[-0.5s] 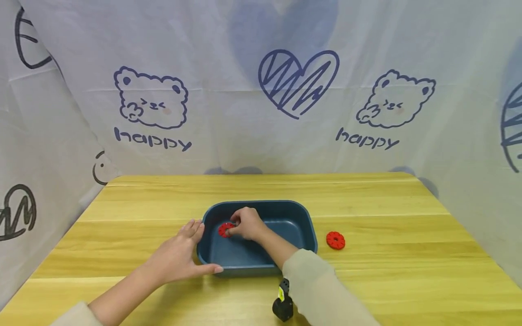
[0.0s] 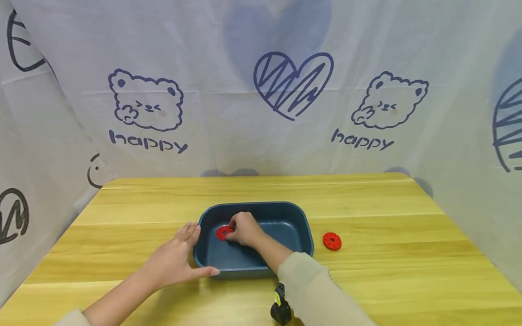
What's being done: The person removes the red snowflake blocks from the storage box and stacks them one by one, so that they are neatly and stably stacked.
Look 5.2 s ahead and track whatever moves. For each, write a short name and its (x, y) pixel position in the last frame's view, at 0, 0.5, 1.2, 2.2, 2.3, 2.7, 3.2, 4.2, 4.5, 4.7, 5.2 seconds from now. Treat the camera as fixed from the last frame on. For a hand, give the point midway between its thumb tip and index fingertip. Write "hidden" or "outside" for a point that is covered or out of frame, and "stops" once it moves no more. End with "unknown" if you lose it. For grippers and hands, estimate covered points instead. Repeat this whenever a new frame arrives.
red snowflake block: (224, 233) (231, 235) (249, 225) (287, 225) (291, 225) (310, 220) (326, 227) (333, 238) stops
right hand: (228, 231) (234, 230) (252, 224) (288, 225) (292, 223) (310, 220) (325, 228) (332, 237) stops

